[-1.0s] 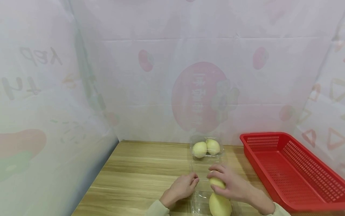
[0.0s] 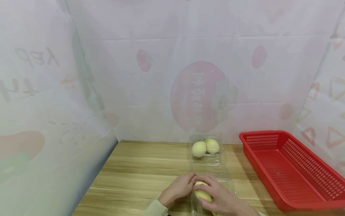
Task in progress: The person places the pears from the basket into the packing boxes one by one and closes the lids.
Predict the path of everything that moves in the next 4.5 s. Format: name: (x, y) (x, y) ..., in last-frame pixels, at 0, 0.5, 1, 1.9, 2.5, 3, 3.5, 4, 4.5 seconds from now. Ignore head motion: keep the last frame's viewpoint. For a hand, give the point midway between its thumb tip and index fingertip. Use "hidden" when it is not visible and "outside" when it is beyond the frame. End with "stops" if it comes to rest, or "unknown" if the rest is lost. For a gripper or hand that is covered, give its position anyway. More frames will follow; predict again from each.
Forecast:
yellow pear: (204, 192) (203, 198) (204, 199) (205, 201) (205, 201) (204, 206) (204, 208) (204, 207) (204, 205)
left hand: (193, 178) (192, 178) (192, 178) (191, 175) (193, 179) (195, 184) (196, 197) stops
right hand: (191, 194) (190, 201) (196, 202) (220, 177) (221, 178) (221, 182) stops

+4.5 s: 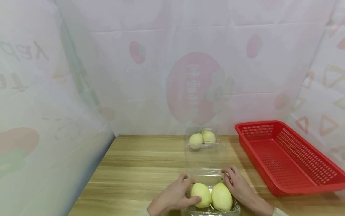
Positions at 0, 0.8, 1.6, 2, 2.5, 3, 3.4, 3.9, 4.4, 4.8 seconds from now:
yellow pear: (201, 195) (200, 189) (199, 189) (199, 190) (199, 190) (199, 190) (199, 190) (199, 190) (198, 185) (198, 183)
left hand: (194, 190) (192, 184) (188, 185) (185, 185) (180, 182) (180, 185) (183, 189) (182, 191) (182, 187) (182, 184)
right hand: (218, 173) (221, 169) (223, 170) (224, 170) (225, 172) (222, 175) (223, 180) (225, 185) stops

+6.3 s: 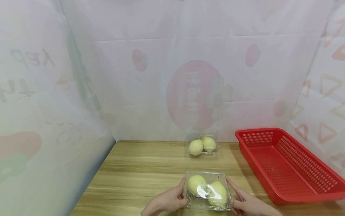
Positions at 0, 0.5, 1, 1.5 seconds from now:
yellow pear: (197, 185) (197, 184) (197, 176) (196, 170)
yellow pear: (217, 194) (217, 193) (216, 184) (215, 177)
clear plastic clamshell box: (208, 191) (208, 190) (206, 181) (206, 173)
left hand: (182, 188) (182, 187) (182, 179) (182, 173)
right hand: (223, 189) (222, 188) (221, 180) (220, 174)

